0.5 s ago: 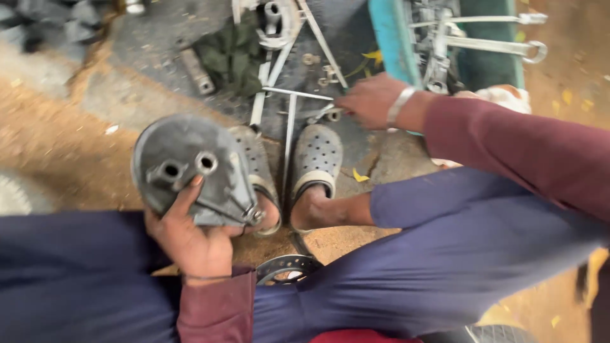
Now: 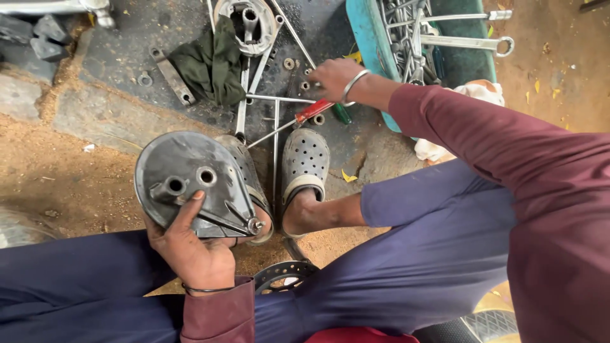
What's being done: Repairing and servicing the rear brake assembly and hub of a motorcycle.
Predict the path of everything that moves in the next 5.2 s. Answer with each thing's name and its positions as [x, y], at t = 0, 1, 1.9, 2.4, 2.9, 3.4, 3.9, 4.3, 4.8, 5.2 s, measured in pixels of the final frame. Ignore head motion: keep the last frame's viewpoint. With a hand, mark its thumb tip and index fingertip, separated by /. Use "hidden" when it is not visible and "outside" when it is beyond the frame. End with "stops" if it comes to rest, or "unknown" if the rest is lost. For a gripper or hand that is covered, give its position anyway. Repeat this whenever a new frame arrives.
black round brake backing plate: [191, 184] [172, 186] [199, 187] [193, 208] [198, 181] [190, 177] [181, 180] [175, 181] [164, 184] [163, 182]
dark green rag: [211, 65] outside outside outside outside outside outside outside hidden hidden
dark rolled sandpaper strip: hidden hidden outside outside [244, 147] [182, 192] [186, 191] [201, 184] [197, 185] [189, 181]
left hand: [200, 196]/[157, 178] [193, 199]/[148, 188] [212, 202]/[170, 187] [207, 219]/[165, 199] [214, 201]/[178, 183] [209, 200]/[171, 182] [206, 199]/[167, 183] [199, 198]/[157, 183] [195, 195]/[145, 181] [194, 194]/[144, 180]
right hand: [316, 94]/[309, 79] outside [273, 17]/[276, 8] [264, 1]/outside [224, 172]/[213, 157] [225, 202]/[188, 189] [219, 196]/[197, 184] [224, 183]/[201, 178] [196, 188]/[200, 172] [193, 192]/[193, 178]

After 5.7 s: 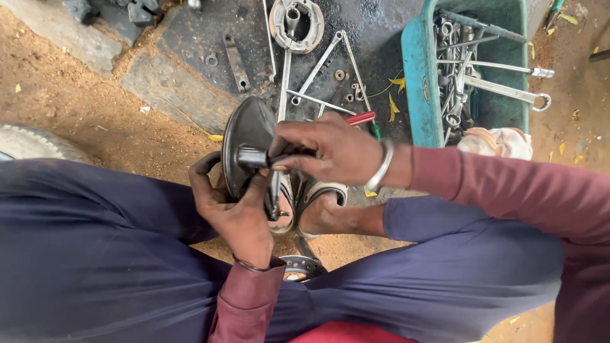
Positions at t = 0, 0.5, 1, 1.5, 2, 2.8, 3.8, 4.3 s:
black round brake backing plate: [251, 149] [254, 150] [257, 152] [250, 147] [248, 151] [251, 150] [266, 153] [269, 155]
dark rolled sandpaper strip: [282, 156] [283, 155] [281, 155] [282, 156] [293, 163] [279, 152] [308, 134] [276, 147]
left hand: [265, 167]/[225, 152] [272, 169]/[228, 150] [272, 169]/[233, 141] [268, 166]/[227, 138] [269, 168]/[227, 143] [268, 167]/[228, 141] [266, 168]/[233, 144] [265, 171]/[235, 144]
right hand: [284, 165]/[277, 153] [284, 161]/[270, 150] [284, 167]/[280, 149] [288, 162]/[281, 156] [288, 170]/[286, 164] [292, 170]/[281, 158] [312, 146]/[316, 142] [291, 139]/[278, 131]

